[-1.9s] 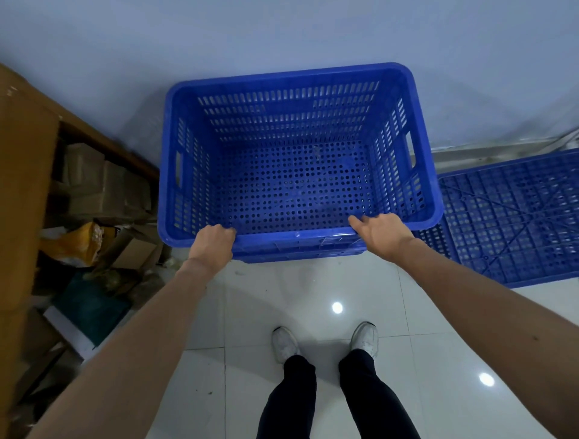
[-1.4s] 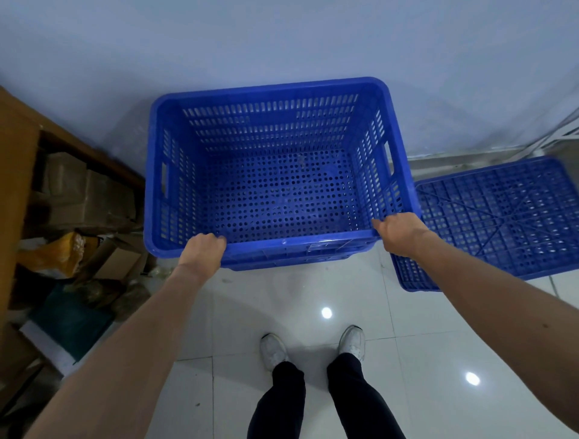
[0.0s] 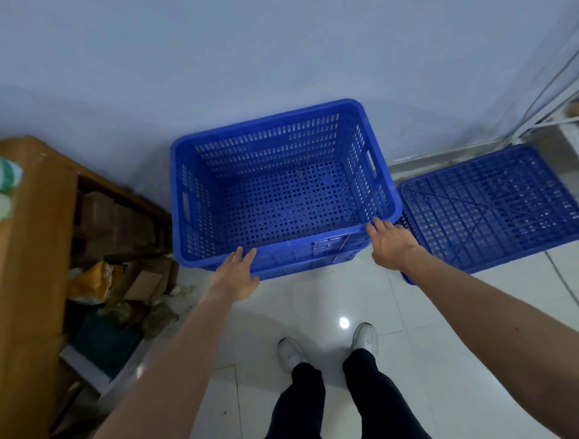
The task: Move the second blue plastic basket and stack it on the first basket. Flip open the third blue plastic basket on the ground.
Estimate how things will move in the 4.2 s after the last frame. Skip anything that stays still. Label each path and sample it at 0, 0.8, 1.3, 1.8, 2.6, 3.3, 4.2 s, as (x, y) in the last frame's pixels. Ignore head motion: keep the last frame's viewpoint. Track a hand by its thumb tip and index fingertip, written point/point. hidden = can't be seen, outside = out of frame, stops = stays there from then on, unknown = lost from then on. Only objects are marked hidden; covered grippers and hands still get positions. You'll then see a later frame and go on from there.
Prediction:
blue plastic basket: (487, 210) (487, 210) (487, 210) (487, 210) (487, 210) (488, 216) (537, 336)
left hand: (256, 276)/(252, 247) (398, 299)/(395, 280) (538, 249)/(527, 230) (559, 213)/(549, 199) (452, 183)/(445, 179) (433, 186)/(432, 183) (472, 286)/(475, 282)
right hand: (380, 246)/(373, 222) (504, 335)/(496, 313) outside outside (521, 263)/(527, 271) (505, 269)/(507, 275) (567, 414)/(564, 418)

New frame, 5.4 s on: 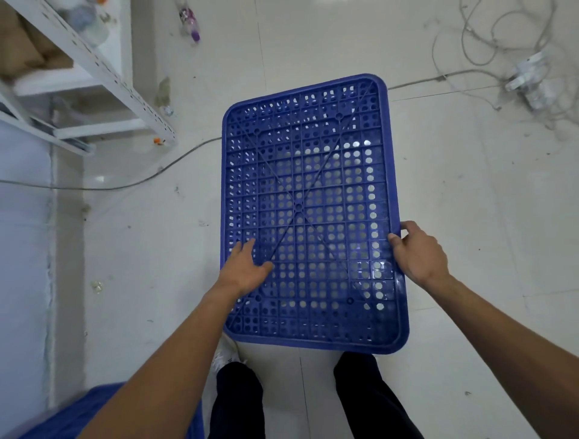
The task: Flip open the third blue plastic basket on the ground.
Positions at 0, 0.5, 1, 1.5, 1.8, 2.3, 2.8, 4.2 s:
blue plastic basket: (308, 213) (270, 209) (232, 210) (212, 216) (222, 218) (285, 211) (285, 205) (224, 235)
left hand: (271, 259)/(251, 237) (295, 264)/(288, 243) (184, 268)/(176, 253) (133, 280)/(137, 276) (160, 286)/(161, 273) (230, 277)/(228, 260) (218, 269)/(215, 261) (157, 295)/(159, 304)
right hand: (392, 232)/(399, 226) (303, 230)/(316, 227) (232, 253)/(230, 221) (272, 267)/(280, 272) (289, 263)/(298, 270) (363, 258)/(373, 265) (356, 262)/(350, 281) (254, 270)/(274, 264)

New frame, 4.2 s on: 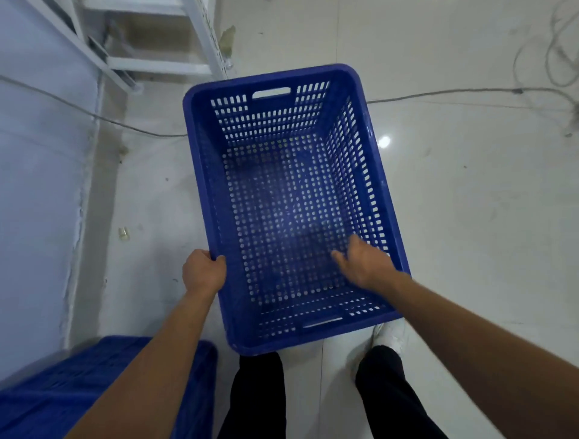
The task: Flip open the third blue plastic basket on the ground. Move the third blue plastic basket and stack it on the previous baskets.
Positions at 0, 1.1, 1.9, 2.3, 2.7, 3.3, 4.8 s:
blue plastic basket: (288, 208) (287, 204) (319, 221) (444, 240) hidden hidden hidden
left hand: (221, 257)/(220, 267) (210, 219)/(200, 213) (219, 236)/(211, 229) (218, 233)/(204, 226) unknown
right hand: (334, 251)/(350, 248) (369, 184)/(382, 179) (414, 208)/(420, 211) outside unknown

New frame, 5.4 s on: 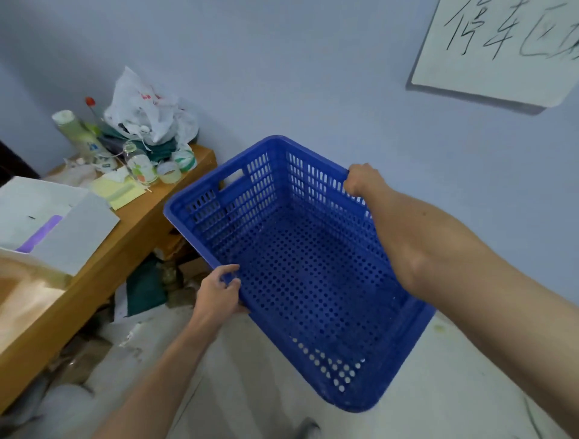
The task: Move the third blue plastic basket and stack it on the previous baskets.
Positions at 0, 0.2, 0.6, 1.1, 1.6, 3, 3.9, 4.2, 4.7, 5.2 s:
blue plastic basket: (303, 267) (322, 260) (343, 239) (341, 233) (343, 221) (324, 228) (325, 217) (323, 217) stops
left hand: (235, 277)/(239, 267) (262, 279)/(261, 263) (304, 262)/(301, 251) (324, 262)/(323, 256) (330, 263)/(328, 268) (259, 258)/(248, 250) (260, 240)/(250, 232) (259, 241)/(251, 234) (261, 239)/(252, 232) (256, 235)/(247, 228)
right hand: (350, 183)/(351, 180) (354, 171)/(355, 165) (360, 153)/(359, 143) (354, 168)/(359, 151) (326, 249)/(330, 237) (367, 298)/(372, 286) (362, 279)/(365, 264) (362, 280)/(366, 265) (362, 276)/(366, 257) (359, 281)/(376, 273)

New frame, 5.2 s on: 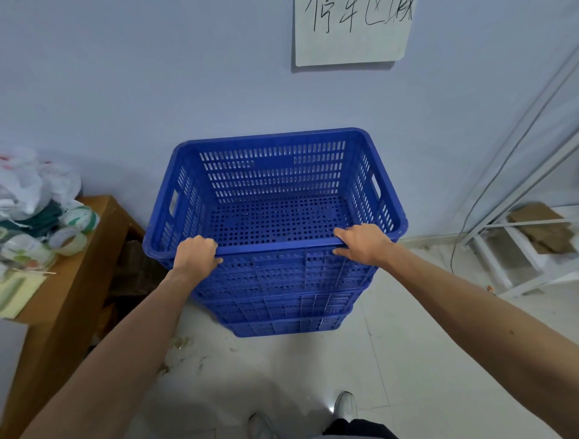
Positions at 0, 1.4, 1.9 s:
left hand: (220, 257)/(207, 254) (219, 265)/(214, 240) (227, 278)/(216, 235)
right hand: (333, 248)/(342, 235) (331, 250)/(342, 236) (328, 274)/(342, 232)

